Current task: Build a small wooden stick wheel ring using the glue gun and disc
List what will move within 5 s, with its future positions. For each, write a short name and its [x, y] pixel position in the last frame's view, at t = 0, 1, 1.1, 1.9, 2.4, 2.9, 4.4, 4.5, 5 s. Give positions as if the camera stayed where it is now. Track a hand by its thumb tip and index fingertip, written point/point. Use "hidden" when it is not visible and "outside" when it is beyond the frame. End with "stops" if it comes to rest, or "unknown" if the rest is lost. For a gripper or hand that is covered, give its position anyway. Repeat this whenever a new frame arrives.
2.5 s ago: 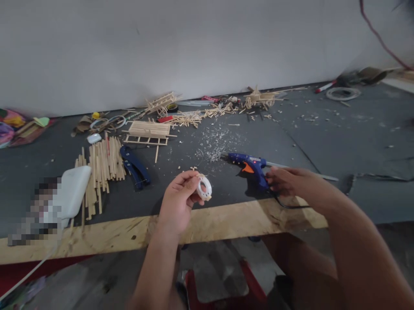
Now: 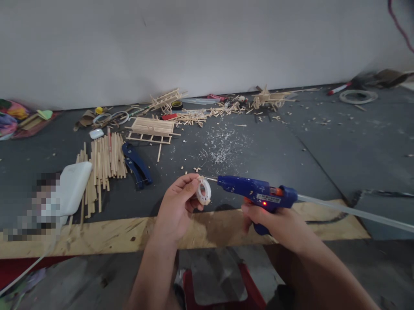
white perforated disc: [204, 190] [176, 172] [174, 172] [177, 177] [178, 178] [201, 187] [216, 195] stops
blue hot glue gun: [261, 194] [262, 166] stops
tiny wooden stick piece: hidden hidden hidden [196, 175] [199, 178] [215, 188] [225, 188] stops
left hand: [201, 179]/[201, 179] [172, 165]/[168, 164] [172, 166]/[168, 164] [173, 169]/[171, 168] [174, 171]/[172, 170] [197, 178]/[194, 175] [212, 185]/[209, 181] stops
right hand: [241, 206]/[246, 230] [243, 177]/[240, 177] [219, 185]/[215, 182] [199, 177]/[196, 176] [204, 177]/[200, 178] [217, 189]/[217, 186] [226, 189]/[228, 189] [227, 189]/[228, 188] [229, 190]/[228, 188]

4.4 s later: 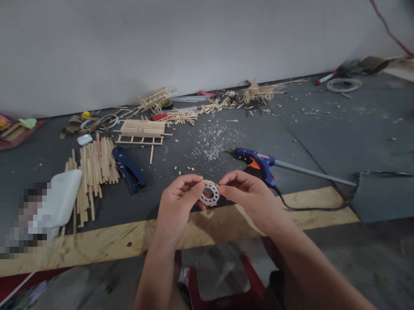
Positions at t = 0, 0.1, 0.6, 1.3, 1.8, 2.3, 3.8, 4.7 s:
left hand: [204, 184]/[202, 180] [204, 183]/[202, 180] [204, 183]/[202, 180] [205, 183]/[204, 180] [207, 184]/[206, 180] [208, 184]/[206, 181] [214, 185]/[216, 180] [213, 185]/[214, 180]

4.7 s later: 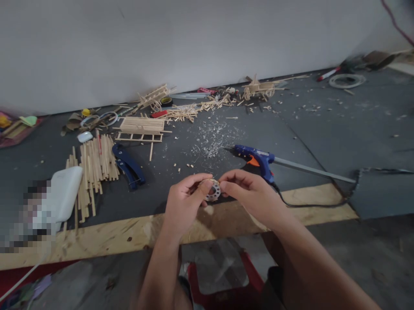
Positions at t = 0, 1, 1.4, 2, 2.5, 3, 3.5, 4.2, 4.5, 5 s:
white perforated disc: [212, 189] [210, 192] [204, 184] [200, 187] [194, 183] [193, 184] [193, 185] [193, 184] [191, 183] [163, 171]
blue hot glue gun: [254, 157] [254, 157] [254, 157] [252, 156] [259, 175] [252, 185] [250, 184] [251, 183] [259, 163] [256, 153]
left hand: [212, 182]/[212, 177] [210, 183]/[210, 180] [201, 176]/[197, 170] [198, 175]/[201, 172] [190, 171]/[192, 169] [189, 171]/[191, 169] [188, 171]/[192, 169] [190, 172]/[190, 171] [188, 172]/[188, 172] [159, 165]/[157, 162]
right hand: [221, 183]/[218, 188] [218, 186]/[218, 191] [254, 157]/[248, 162] [256, 163]/[261, 160] [240, 184]/[240, 188] [232, 197]/[242, 214] [232, 197]/[239, 211] [233, 197]/[240, 215] [241, 172]/[245, 181] [290, 148]/[285, 154]

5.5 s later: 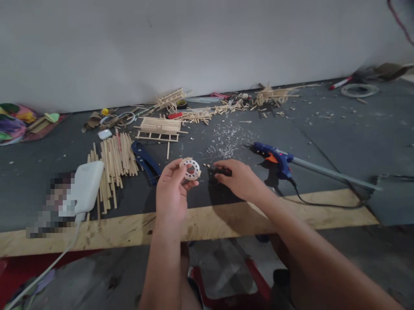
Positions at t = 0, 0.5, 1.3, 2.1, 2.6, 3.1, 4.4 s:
white perforated disc: [190, 169] [188, 170] [185, 171] [216, 167] [217, 168] [219, 172] [236, 184]
tiny wooden stick piece: hidden [206, 169] [211, 172] hidden hidden [235, 187] [248, 180]
left hand: [188, 164]/[182, 162] [185, 167]/[181, 163] [182, 168]/[179, 165] [212, 165]/[206, 164] [214, 166]/[208, 164] [215, 168]/[210, 166] [232, 178]/[229, 173]
right hand: [218, 175]/[213, 167] [212, 169]/[208, 168] [215, 172]/[213, 176] [221, 212]/[217, 213] [223, 215]/[216, 215] [236, 190]/[232, 192] [249, 180]/[245, 183]

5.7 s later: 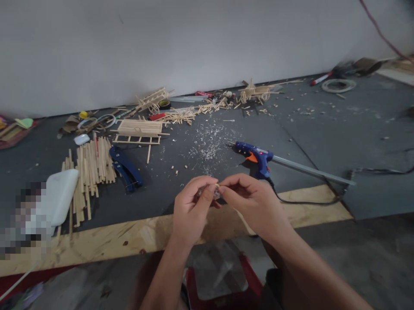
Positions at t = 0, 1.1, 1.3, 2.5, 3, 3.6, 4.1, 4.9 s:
white perforated disc: [213, 191] [213, 192] [213, 192] [193, 180] [190, 179] [189, 182] [192, 183] [194, 183]
blue hot glue gun: [253, 153] [253, 153] [253, 153] [254, 149] [251, 163] [251, 179] stops
left hand: [213, 186]/[218, 183] [213, 186]/[217, 183] [213, 186]/[217, 183] [190, 172]/[190, 168] [187, 170]/[190, 169] [187, 174]/[189, 172] [189, 174]/[192, 173] [190, 174]/[194, 174]
right hand: [220, 188]/[218, 191] [221, 189]/[221, 193] [219, 188]/[220, 194] [247, 168]/[252, 162] [243, 184]/[237, 177] [230, 192]/[233, 201] stops

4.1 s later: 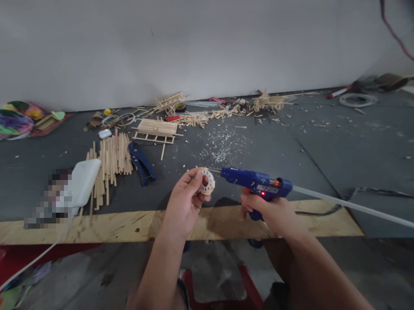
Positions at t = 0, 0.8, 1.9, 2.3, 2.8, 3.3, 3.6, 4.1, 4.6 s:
white perforated disc: [205, 181] [207, 181] [170, 155] [176, 163] [172, 165] [189, 169] [206, 172] [218, 174] [230, 187]
blue hot glue gun: [258, 184] [258, 185] [253, 167] stops
tiny wooden stick piece: hidden hidden hidden hidden [190, 172] [210, 176] [220, 181] [234, 176] [235, 174]
left hand: [203, 172]/[205, 172] [204, 173]/[207, 173] [168, 149]/[167, 148] [173, 157]/[172, 155] [169, 159]/[169, 157] [186, 164]/[186, 161] [202, 166]/[201, 163] [214, 169]/[212, 165] [228, 179]/[224, 175]
right hand: [240, 194]/[242, 201] [241, 194]/[242, 202] [223, 180]/[218, 181] [197, 177]/[194, 164] [195, 174]/[191, 174] [210, 173]/[210, 175] [222, 180]/[222, 181] [236, 177]/[233, 176] [238, 174]/[238, 174]

